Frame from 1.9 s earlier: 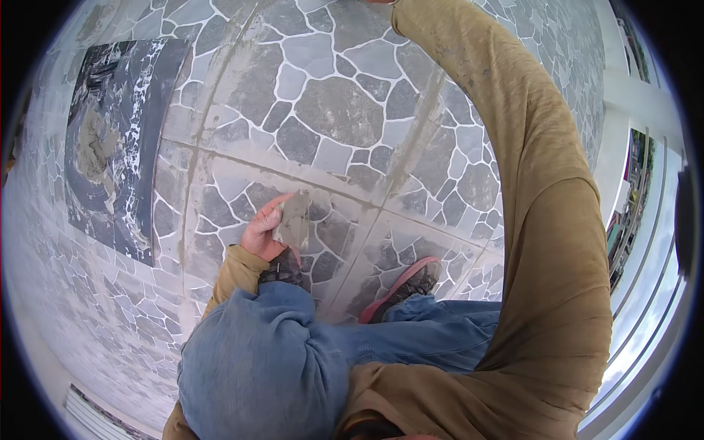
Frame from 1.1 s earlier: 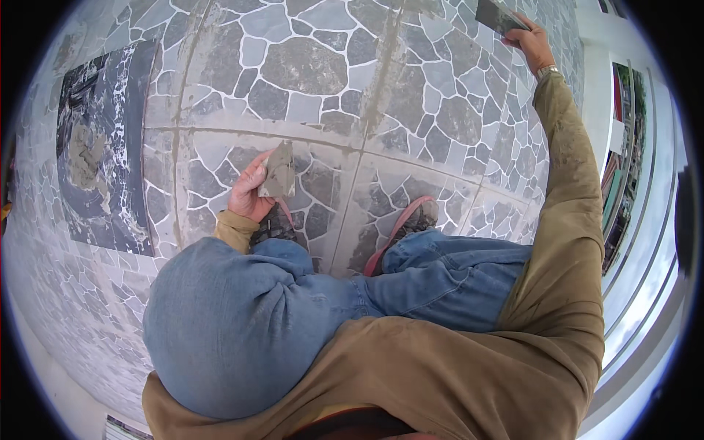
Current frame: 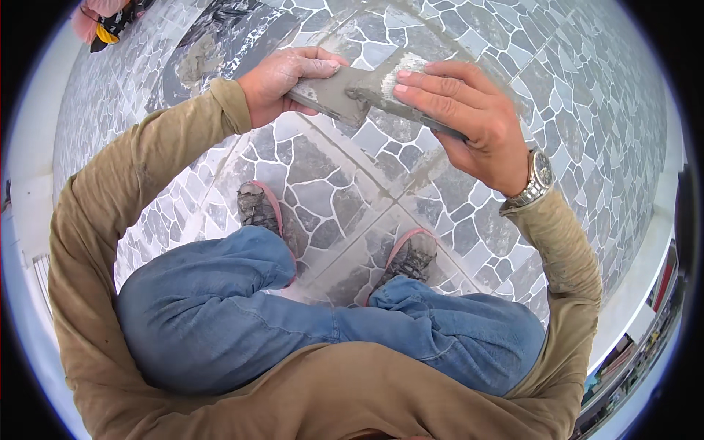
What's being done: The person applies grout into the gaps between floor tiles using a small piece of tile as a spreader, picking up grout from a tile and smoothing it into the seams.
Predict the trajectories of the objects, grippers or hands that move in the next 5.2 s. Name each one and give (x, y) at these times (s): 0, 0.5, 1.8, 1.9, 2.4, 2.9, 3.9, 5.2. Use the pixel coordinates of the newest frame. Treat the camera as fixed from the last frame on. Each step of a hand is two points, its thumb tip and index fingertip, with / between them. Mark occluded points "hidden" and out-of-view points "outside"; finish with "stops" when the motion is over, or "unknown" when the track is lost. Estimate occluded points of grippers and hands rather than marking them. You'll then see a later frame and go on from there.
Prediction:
grout-covered tile piece: (333, 95) (241, 112) (198, 171) (192, 167) (195, 161) (235, 140) (466, 164) (451, 147)
dark gray tile spreader: (405, 93) (501, 63) (494, 86) (493, 88) (488, 68) (521, 120) (537, 140) (502, 125)
left hand: (340, 66)/(347, 69) (226, 94)/(244, 88) (178, 152)/(197, 138) (173, 152)/(193, 136) (178, 145)/(196, 130) (223, 112)/(241, 104) (457, 144)/(467, 139) (433, 127)/(443, 122)
right hand: (439, 117)/(404, 91) (505, 72)/(497, 59) (494, 72)/(479, 65) (510, 89)/(496, 81) (501, 66)/(483, 54) (536, 126)/(522, 114) (532, 161)/(536, 147) (506, 136)/(509, 121)

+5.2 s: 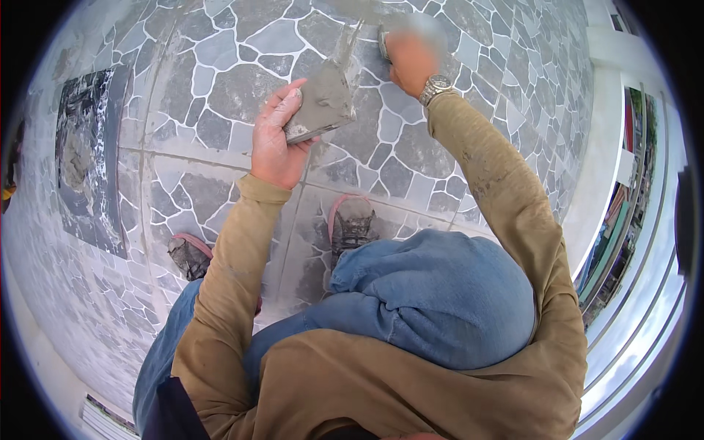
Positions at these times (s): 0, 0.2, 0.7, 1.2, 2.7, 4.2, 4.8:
grout-covered tile piece: (322, 104) (326, 97) (328, 114) (340, 115) (382, 96) (399, 203) (395, 199)
dark gray tile spreader: (385, 44) (424, 20) (406, 53) (412, 39) (435, 106) (500, 96) (488, 72)
left hand: (290, 96)/(301, 83) (296, 89)/(307, 76) (303, 101)/(313, 90) (312, 104)/(325, 90) (358, 82)/(364, 71) (384, 213)/(390, 180) (378, 204)/(386, 178)
right hand: (395, 53)/(392, 36) (427, 41)/(420, 20) (424, 64)/(412, 40) (431, 39)/(411, 31) (440, 122)/(439, 86) (509, 111)/(508, 94) (481, 97)/(483, 81)

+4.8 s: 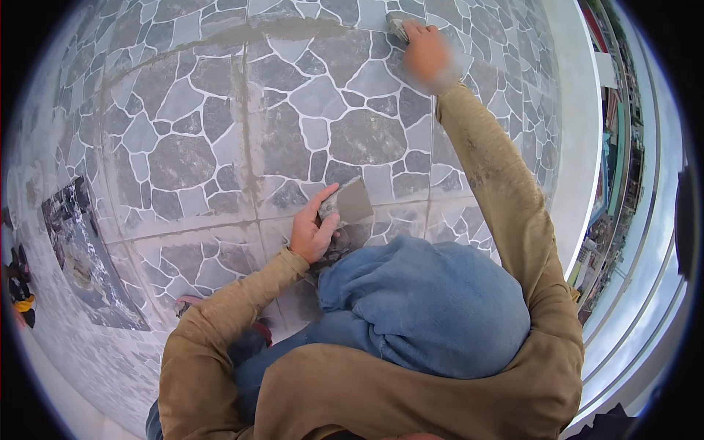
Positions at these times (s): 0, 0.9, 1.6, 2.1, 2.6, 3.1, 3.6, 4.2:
grout-covered tile piece: (348, 202) (343, 199) (345, 194) stops
dark gray tile spreader: (399, 26) (422, 39) (364, 15) (371, 46) (405, 35) (311, 5) (302, 28) (404, 32)
right hand: (404, 55)/(399, 39) (417, 30)/(426, 36) (370, 25)/(364, 15) (388, 61)/(377, 39) (401, 23)/(411, 32) outside (310, 35)/(303, 19) (398, 15)/(410, 19)

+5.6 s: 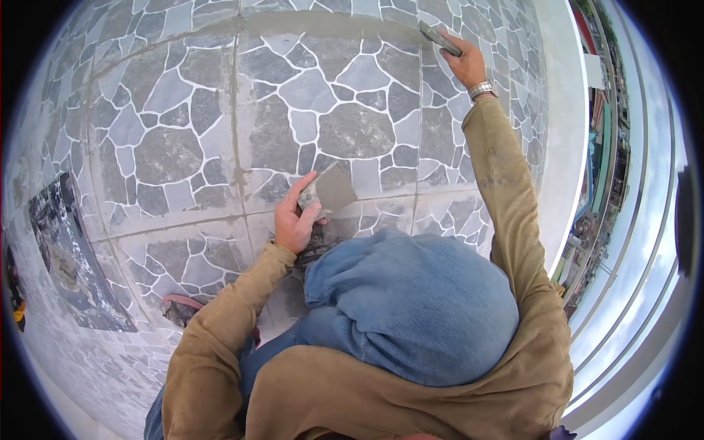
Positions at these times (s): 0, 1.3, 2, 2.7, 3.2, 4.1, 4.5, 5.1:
grout-covered tile piece: (329, 190) (326, 191) (333, 190) (288, 135) (322, 184) (327, 192) (317, 185) (150, 281)
dark gray tile spreader: (439, 40) (416, 56) (434, 38) (323, 118) (450, 31) (420, 37) (240, 14) (251, 46)
left hand: (317, 204)/(314, 174) (315, 205)/(314, 174) (320, 203)/(320, 173) (266, 137)/(274, 117) (304, 186)/(305, 166) (316, 195)/(317, 175) (302, 191)/(302, 171) (135, 294)/(137, 265)
right hand: (443, 51)/(440, 32) (431, 70)/(418, 48) (432, 53)/(433, 45) (361, 130)/(318, 111) (453, 43)/(448, 32) (418, 25)/(427, 30) (233, 3)/outside (263, 53)/(243, 44)

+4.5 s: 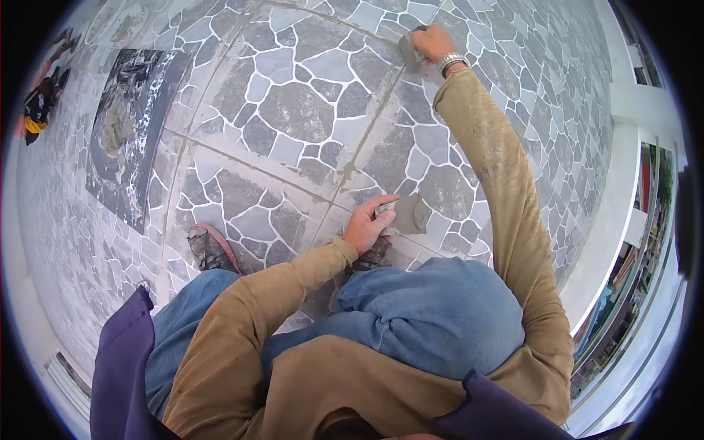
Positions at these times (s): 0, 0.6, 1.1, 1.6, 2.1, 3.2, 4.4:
grout-covered tile piece: (404, 214) (230, 196) (215, 164) (189, 108) (119, 129) (102, 177) (111, 205)
dark gray tile spreader: (412, 49) (409, 80) (381, 108) (227, 60) (151, 74) (104, 162) (108, 118)
left hand: (391, 212)/(396, 197) (208, 195)/(224, 175) (194, 173)/(207, 157) (168, 120)/(189, 98) (119, 142)/(115, 123) (97, 189)/(98, 178) (108, 216)/(111, 209)
right hand: (416, 38)/(422, 39) (415, 92)/(404, 75) (392, 113)/(384, 92) (245, 71)/(219, 48) (151, 54)/(157, 61) (120, 150)/(97, 161) (114, 116)/(105, 114)

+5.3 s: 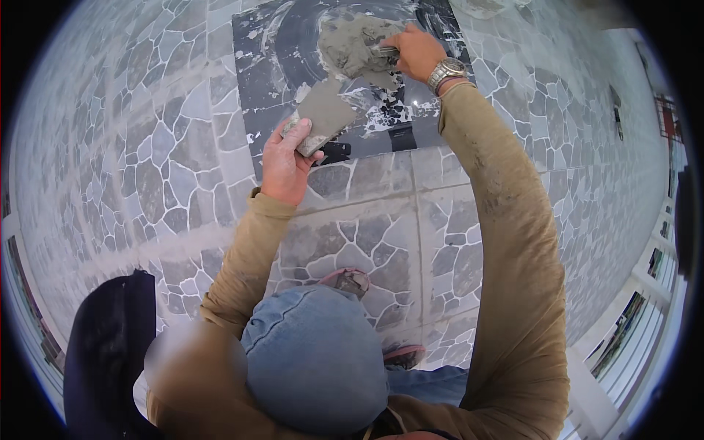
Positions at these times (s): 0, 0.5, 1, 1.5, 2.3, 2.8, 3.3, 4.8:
grout-covered tile piece: (321, 118) (303, 114) (304, 114) (353, 75) (374, 73) (357, 76) (365, 86) (385, 83)
dark gray tile spreader: (384, 54) (423, 67) (388, 59) (436, 24) (442, 84) (476, 66) (454, 87) (482, 131)
left hand: (306, 121)/(308, 114) (289, 121)/(287, 110) (287, 119)/(283, 110) (325, 76)/(340, 65) (344, 63)/(373, 51) (321, 57)/(357, 47) (331, 69)/(355, 63) (358, 87)/(389, 81)
right hand: (400, 54)/(382, 39) (426, 62)/(428, 51) (386, 43)/(390, 48) (448, 41)/(448, 21) (449, 100)/(445, 72) (487, 88)/(483, 58) (482, 90)/(473, 70) (492, 153)/(502, 135)

